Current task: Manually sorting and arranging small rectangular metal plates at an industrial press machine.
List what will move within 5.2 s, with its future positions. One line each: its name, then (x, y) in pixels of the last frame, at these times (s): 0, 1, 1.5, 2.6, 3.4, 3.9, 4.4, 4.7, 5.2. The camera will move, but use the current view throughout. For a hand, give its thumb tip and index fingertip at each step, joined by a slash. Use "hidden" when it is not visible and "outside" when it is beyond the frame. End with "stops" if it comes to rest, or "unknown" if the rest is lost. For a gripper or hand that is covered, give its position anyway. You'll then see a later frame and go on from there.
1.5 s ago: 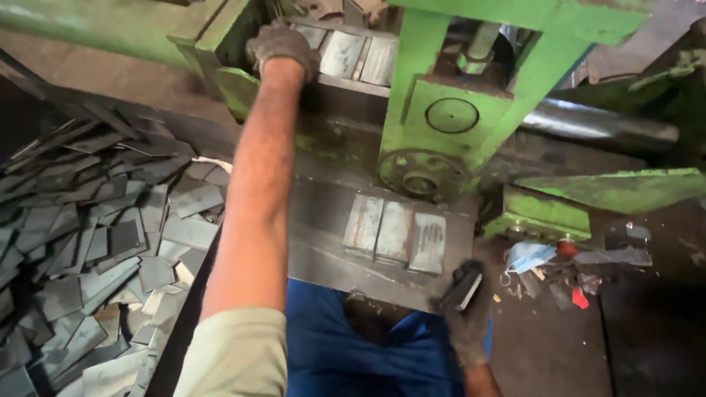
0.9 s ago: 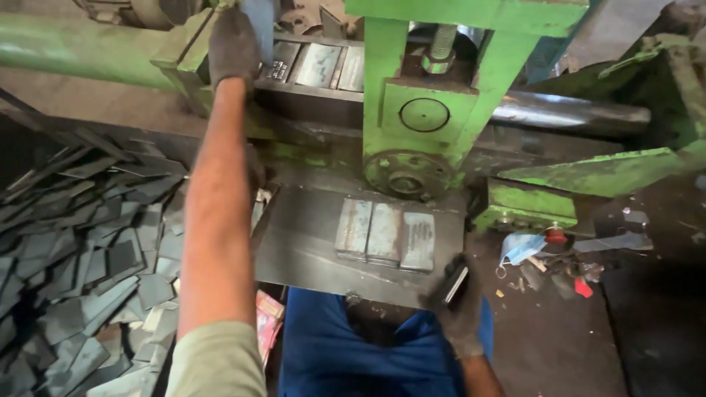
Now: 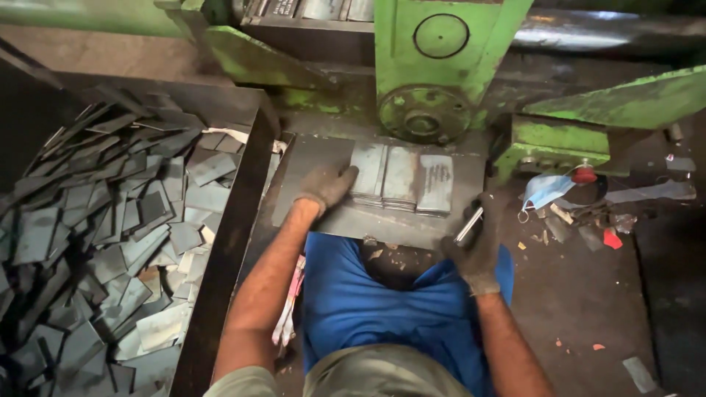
grey rectangular metal plate: (322, 9) hidden hidden (409, 181) (406, 177) (402, 170) stops
grey rectangular metal plate: (362, 10) (362, 10) (362, 10) hidden hidden hidden hidden (373, 135) (439, 181)
small bunch of metal blanks: (469, 225) (457, 228) (456, 225) (451, 231) stops
left hand: (355, 169)/(351, 166) outside/(317, 14) unknown
right hand: (445, 240)/(481, 198) (430, 242)/(473, 202) (431, 240)/(470, 199) (431, 250)/(461, 203) stops

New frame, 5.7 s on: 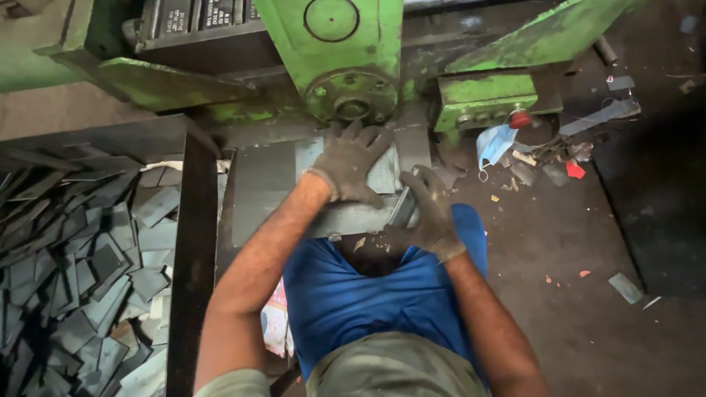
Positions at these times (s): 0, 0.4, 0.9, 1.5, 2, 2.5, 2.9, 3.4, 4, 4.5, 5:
grey rectangular metal plate: (383, 171) (385, 169) (369, 157) stops
small bunch of metal blanks: (402, 207) (401, 209) (403, 200) (306, 153) outside outside hidden hidden hidden hidden hidden
flat steel plate: hidden hidden hidden hidden hidden hidden outside outside outside outside (199, 1)
left hand: (377, 209)/(388, 128) (386, 202)/(389, 126) (314, 170)/(293, 122) (249, 191)/(237, 178) (254, 191)/(234, 173) (255, 193)/(232, 172) (254, 192)/(233, 172) (255, 190)/(235, 172) stops
right hand: (389, 230)/(404, 176) (389, 232)/(403, 177) (386, 223)/(414, 168) (291, 203)/(302, 100) (152, 39)/outside (175, 2)/outside outside outside outside outside outside

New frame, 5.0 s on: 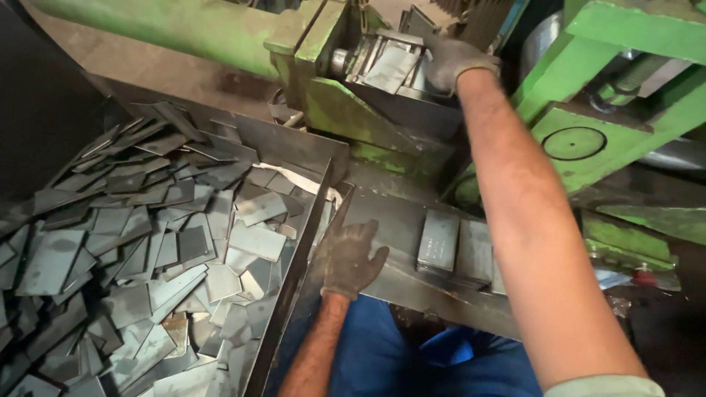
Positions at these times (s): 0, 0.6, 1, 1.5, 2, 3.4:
right hand: (432, 73)/(428, 34) (433, 90)/(425, 78) (362, 89)/(385, 72) (381, 61)/(383, 39) (366, 157)/(359, 116) (591, 281)/(629, 269)

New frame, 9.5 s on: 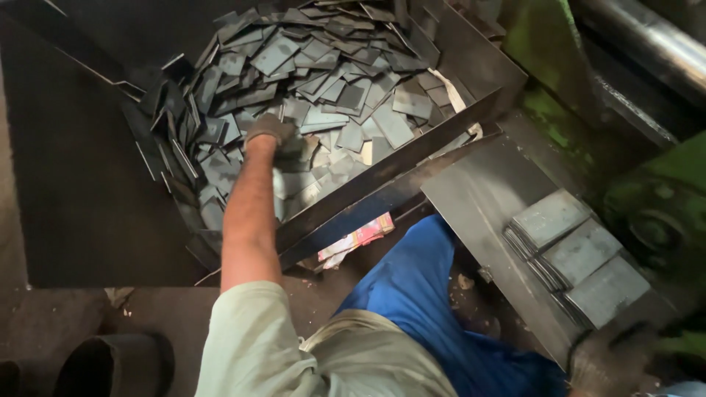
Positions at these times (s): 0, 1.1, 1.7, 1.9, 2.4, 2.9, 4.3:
flat steel plate: hidden outside outside outside outside (647, 318) (647, 318)
left hand: (291, 126)/(278, 127) outside (529, 223)/(539, 180) (518, 222)/(528, 187) (505, 218)/(516, 190) stops

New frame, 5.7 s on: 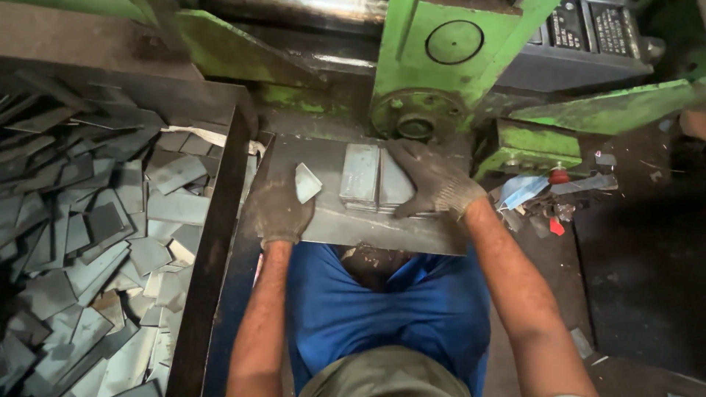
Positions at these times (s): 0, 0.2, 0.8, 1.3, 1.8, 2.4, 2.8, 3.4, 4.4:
flat steel plate: (537, 33) (537, 33) hidden hidden (522, 140) (364, 172) (361, 177) stops
small bunch of metal blanks: (307, 183) (307, 183) (308, 184) (307, 181) (311, 183) (317, 182) (318, 183) (318, 182) (338, 177)
left hand: (311, 193)/(290, 165) (314, 192)/(293, 165) (315, 191)/(293, 166) (314, 191)/(292, 165) (317, 193)/(302, 162) (328, 190)/(326, 165) (331, 197)/(329, 166) (329, 195)/(329, 170) (350, 198)/(346, 166)
right hand: (398, 219)/(390, 140) (416, 200)/(420, 136) outside outside (529, 160)/(544, 112) (360, 188)/(363, 157) (363, 215)/(349, 139) (356, 213)/(344, 142) (447, 173)/(458, 153)

